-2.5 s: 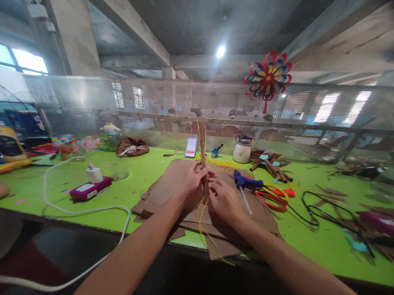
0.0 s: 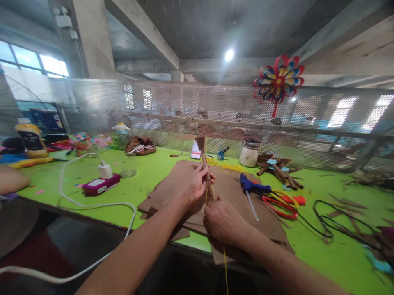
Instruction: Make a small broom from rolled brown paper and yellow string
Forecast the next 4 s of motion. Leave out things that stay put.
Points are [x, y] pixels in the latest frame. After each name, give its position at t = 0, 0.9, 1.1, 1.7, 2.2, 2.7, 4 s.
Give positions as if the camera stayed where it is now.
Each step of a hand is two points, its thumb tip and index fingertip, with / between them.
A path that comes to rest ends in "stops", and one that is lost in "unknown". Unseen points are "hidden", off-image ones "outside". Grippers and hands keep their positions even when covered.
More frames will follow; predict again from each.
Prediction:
rolled brown paper broom: [205, 166] [209, 160] [210, 160] [208, 161] [213, 160] [209, 160] [197, 165]
yellow string: [223, 248] [213, 224] [212, 224] [213, 223] [212, 227] [217, 226] [209, 221]
left hand: [209, 168]/[210, 167] [211, 167]/[214, 167] [211, 167]/[216, 167] [213, 167]/[217, 168] [212, 166]/[220, 170] [215, 169]/[219, 171] [201, 167]/[203, 168]
right hand: [208, 218]/[210, 220] [212, 190]/[208, 192] [211, 190]/[210, 195] [213, 188]/[210, 197] [215, 189]/[214, 193] [218, 187]/[221, 192] [241, 192]/[243, 196]

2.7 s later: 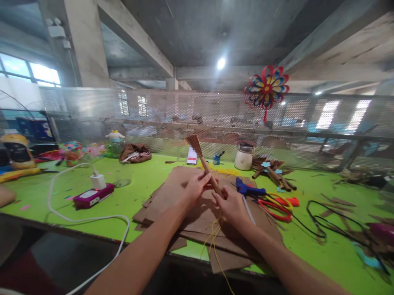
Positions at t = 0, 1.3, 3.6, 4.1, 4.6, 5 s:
rolled brown paper broom: [205, 166] [193, 172] hidden hidden [159, 182] [159, 182]
yellow string: [214, 234] [206, 228] hidden hidden [168, 198] [168, 198]
brown paper offcut: [227, 261] [227, 261] [227, 261] [227, 261] [227, 261] [222, 254]
left hand: [211, 175]/[214, 176] [197, 173]/[199, 174] unknown
right hand: [215, 193]/[217, 198] [237, 196]/[239, 201] [256, 180]/[257, 187] [247, 184]/[248, 189] [240, 261]/[239, 262] [236, 267]/[227, 267]

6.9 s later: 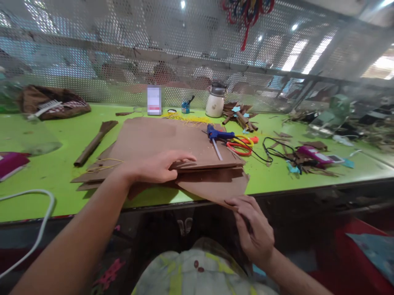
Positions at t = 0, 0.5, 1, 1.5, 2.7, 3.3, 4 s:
small brown paper square: hidden hidden hidden [229, 172] [260, 157] [262, 159] [281, 150]
brown paper offcut: [214, 190] [209, 196] [201, 190] [209, 195] stops
left hand: [177, 173]/[196, 163] [180, 160]/[182, 162] [180, 154]/[185, 155] [178, 154]/[182, 155] [182, 161]/[183, 163] [183, 178]/[207, 177] [195, 191]/[207, 170]
right hand: [238, 217]/[233, 213] [227, 216]/[218, 208] [215, 198]/[204, 194] [243, 176]/[239, 171] [278, 165]/[277, 159] [282, 165]/[280, 160] [287, 170]/[284, 165]

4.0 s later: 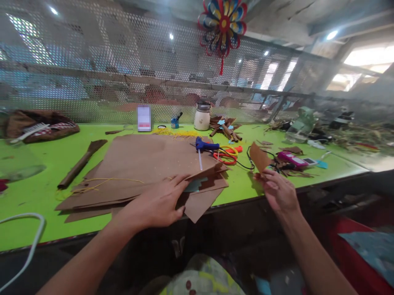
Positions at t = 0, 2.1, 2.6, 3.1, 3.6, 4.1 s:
stack of brown paper sheets: [151, 168] [149, 165] [152, 166] [156, 166] [185, 165] [154, 176]
small brown paper square: [259, 158] [229, 204] [257, 208] [261, 180] [231, 176] [201, 175]
long brown paper rectangle: hidden hidden hidden hidden [162, 164] [139, 141]
left hand: [183, 204]/[195, 182] [189, 192]/[191, 172] [191, 198]/[198, 186] [199, 201]/[196, 191] [198, 208]/[202, 204] [181, 174]/[180, 158]
right hand: [267, 176]/[264, 171] [221, 191]/[203, 176] [244, 190]/[229, 180] [265, 167]/[256, 165] [241, 168]/[232, 161] [205, 168]/[199, 160]

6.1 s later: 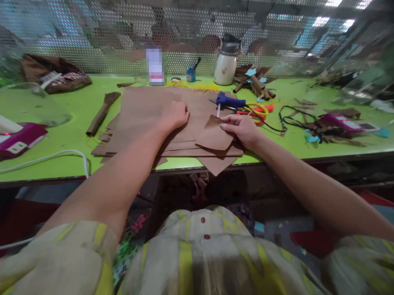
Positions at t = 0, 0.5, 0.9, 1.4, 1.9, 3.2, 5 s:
small brown paper square: [215, 134] [214, 132] [215, 131] [205, 130] [196, 112] [205, 110] [205, 110]
left hand: [189, 113]/[186, 111] [188, 112]/[185, 110] [188, 110]/[185, 109] [197, 98]/[194, 112] [193, 98]/[192, 109] [192, 95]/[191, 101] [198, 89]/[202, 99]
right hand: [220, 127]/[219, 124] [220, 127]/[219, 124] [221, 125]/[219, 122] [209, 119]/[206, 118] [208, 102]/[207, 103] [216, 97]/[214, 96] [216, 96]/[208, 101]

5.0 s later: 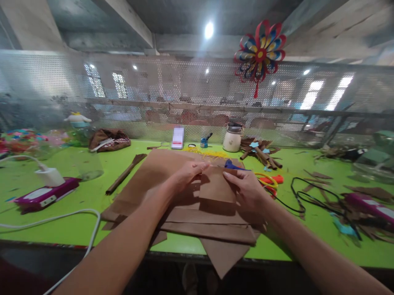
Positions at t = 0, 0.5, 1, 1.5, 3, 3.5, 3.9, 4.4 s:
small brown paper square: [217, 184] [219, 187] [218, 191] [220, 193] [218, 199] [220, 200] [220, 199] [218, 197]
left hand: [212, 168]/[215, 173] [213, 175]/[218, 172] [213, 176]/[218, 173] [214, 180]/[213, 177] [219, 182]/[219, 188] [221, 184]/[220, 191] [220, 183]/[218, 191] [219, 179]/[213, 188]
right hand: [227, 175]/[220, 176] [226, 177]/[221, 171] [226, 179]/[224, 175] [227, 179]/[227, 177] [222, 183]/[220, 181] [222, 184]/[225, 182] [222, 183]/[224, 184] [224, 182]/[222, 178]

